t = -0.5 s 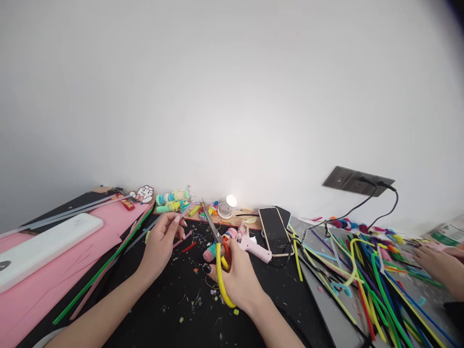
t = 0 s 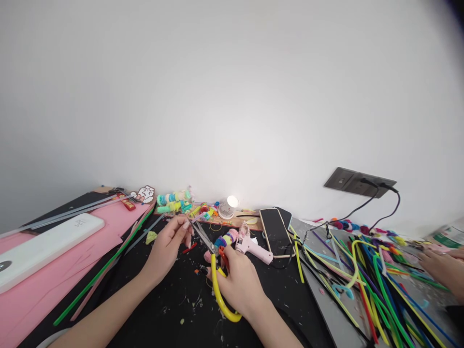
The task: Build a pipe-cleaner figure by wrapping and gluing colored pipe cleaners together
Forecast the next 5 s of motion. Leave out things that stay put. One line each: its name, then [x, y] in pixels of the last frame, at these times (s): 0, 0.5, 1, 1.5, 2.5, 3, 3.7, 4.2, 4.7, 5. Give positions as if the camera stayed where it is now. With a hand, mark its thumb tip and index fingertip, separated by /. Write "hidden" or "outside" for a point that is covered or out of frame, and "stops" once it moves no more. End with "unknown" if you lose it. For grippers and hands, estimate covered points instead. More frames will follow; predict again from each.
multicolored pipe-cleaner figure: [222, 244] [222, 244] [222, 244] [222, 244] [222, 244] [222, 242] [221, 243] [221, 242] [210, 215] [203, 218]
red and yellow scissors: [217, 259] [217, 260] [218, 260] [216, 263] [192, 277] [186, 282] stops
pink hot glue gun: [250, 245] [250, 245] [250, 245] [250, 245] [250, 245] [250, 245] [250, 245] [243, 237] [245, 239] [247, 231]
short light pink pipe cleaner: [197, 221] [202, 225] [202, 226] [200, 228] [189, 228] [205, 242] [216, 257] [223, 267] stops
left hand: [189, 222]/[190, 232] [196, 228]/[196, 239] [198, 228]/[194, 240] [197, 229]/[189, 238] [187, 222]/[187, 228] [204, 240]/[205, 250] [211, 251]/[214, 240] [212, 248]/[216, 241] [206, 226]/[208, 217] [209, 231]/[206, 218]

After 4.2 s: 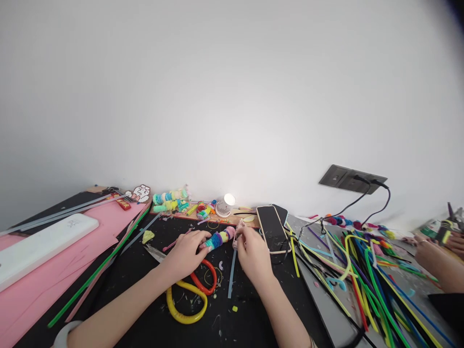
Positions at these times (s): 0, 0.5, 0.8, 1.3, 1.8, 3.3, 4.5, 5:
multicolored pipe-cleaner figure: [218, 240] [206, 213] [200, 216] [207, 225] [208, 226] [207, 224] stops
left hand: [209, 246]/[214, 239] [203, 225]/[205, 216] [206, 230]/[203, 217] [212, 243]/[206, 224] [211, 244]/[206, 225] [211, 241]/[206, 223] [209, 239]/[204, 218] [208, 239]/[204, 217]
right hand: [241, 239]/[237, 238] [249, 248]/[249, 236] [240, 237]/[238, 228] [230, 245]/[228, 246] [229, 246]/[228, 247] [230, 243]/[229, 242] [229, 246]/[228, 248] [230, 242]/[229, 244]

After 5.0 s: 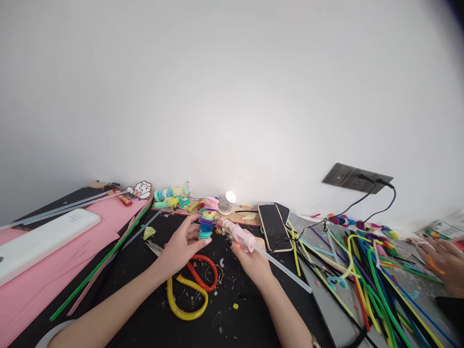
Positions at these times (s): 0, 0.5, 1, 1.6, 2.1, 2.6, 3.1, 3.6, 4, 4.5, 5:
multicolored pipe-cleaner figure: [208, 219] [209, 220] [208, 220] [204, 215] [199, 214] [200, 215] [203, 219] [203, 227] stops
short light pink pipe cleaner: [222, 262] [222, 262] [222, 262] [222, 262] [222, 262] [221, 261] [221, 242] [216, 245] stops
left hand: [210, 236]/[205, 214] [211, 237]/[207, 216] [209, 236]/[205, 214] [207, 230]/[202, 212] [205, 228]/[197, 213] [205, 229]/[198, 212] [208, 234]/[205, 216] [213, 242]/[211, 236] stops
right hand: [232, 240]/[231, 242] [230, 244]/[230, 244] [232, 242]/[230, 241] [240, 237]/[238, 229] [248, 245]/[243, 230] [227, 261]/[224, 261] [229, 246]/[223, 245] [224, 249]/[219, 247] [223, 252]/[219, 245] [220, 250]/[218, 251] [226, 245]/[221, 248]

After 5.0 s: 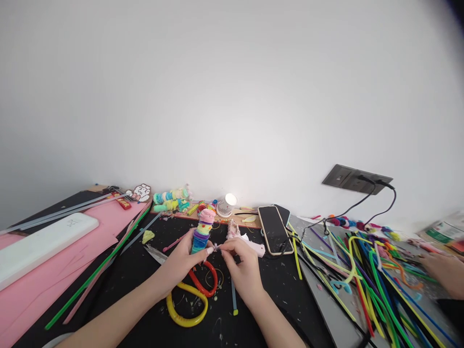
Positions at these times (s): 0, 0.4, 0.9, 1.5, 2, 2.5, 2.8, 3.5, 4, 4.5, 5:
multicolored pipe-cleaner figure: [202, 232] [205, 234] [205, 235] [204, 233] [205, 235] [211, 240] stops
left hand: [213, 245]/[209, 241] [216, 249]/[212, 235] [216, 251]/[212, 237] [214, 248]/[208, 235] [215, 249]/[209, 237] [222, 256]/[217, 246] [220, 257]/[217, 244] [219, 257]/[216, 242] [219, 258]/[217, 243] [220, 256]/[217, 245] [222, 257]/[220, 247]

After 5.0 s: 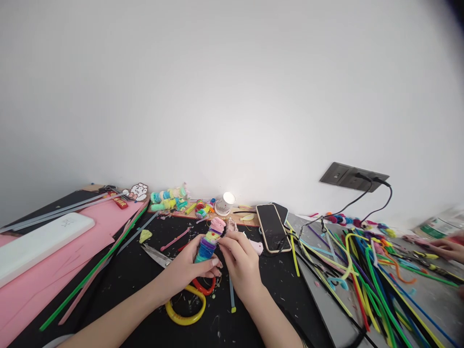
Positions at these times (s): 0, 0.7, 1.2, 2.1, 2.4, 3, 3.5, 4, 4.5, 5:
multicolored pipe-cleaner figure: [209, 241] [210, 243] [210, 242] [207, 236] [212, 245] [211, 249] [210, 247] [211, 249] [205, 237] [198, 229]
left hand: [220, 256]/[218, 245] [220, 257]/[216, 247] [216, 258]/[215, 243] [214, 247]/[214, 238] [213, 246]/[217, 246] [209, 244]/[214, 247] [209, 242]/[215, 245] [212, 243]/[216, 252] [206, 237]/[210, 233] [200, 227]/[201, 233]
right hand: [225, 244]/[217, 242] [223, 246]/[216, 247] [223, 246]/[218, 249] [225, 243]/[225, 240] [218, 245]/[219, 236] [217, 246]/[217, 240] [218, 248]/[217, 239] [220, 247]/[217, 241] [227, 244]/[223, 232] [230, 240]/[230, 249]

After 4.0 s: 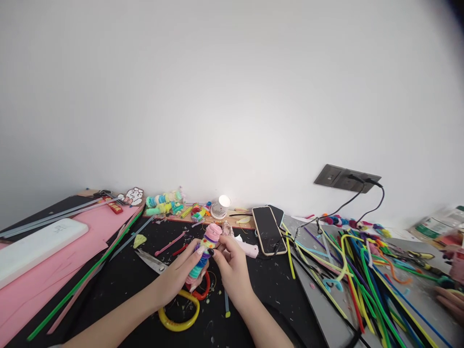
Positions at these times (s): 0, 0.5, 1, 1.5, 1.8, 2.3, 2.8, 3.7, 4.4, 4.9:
multicolored pipe-cleaner figure: [204, 253] [199, 241] [191, 233] [189, 230] [190, 231] [190, 233] [205, 247] [195, 239] [189, 229] [188, 229]
pink hot glue gun: [239, 245] [239, 245] [239, 245] [239, 245] [239, 245] [239, 245] [239, 245] [239, 245] [231, 244] [226, 241]
left hand: [205, 247]/[209, 255] [199, 241]/[204, 237] [193, 231]/[195, 237] [189, 229]/[192, 234] [192, 231]/[193, 236] [192, 234]/[193, 241] [203, 246]/[209, 244] [197, 237]/[201, 237] [188, 228]/[194, 229] [192, 232]/[190, 226]
right hand: [213, 250]/[210, 245] [220, 247]/[216, 236] [224, 244]/[224, 252] [226, 245]/[226, 230] [226, 245]/[225, 233] [224, 246]/[222, 235] [211, 253]/[208, 244] [220, 246]/[217, 243] [240, 251]/[234, 230] [234, 237]/[231, 243]

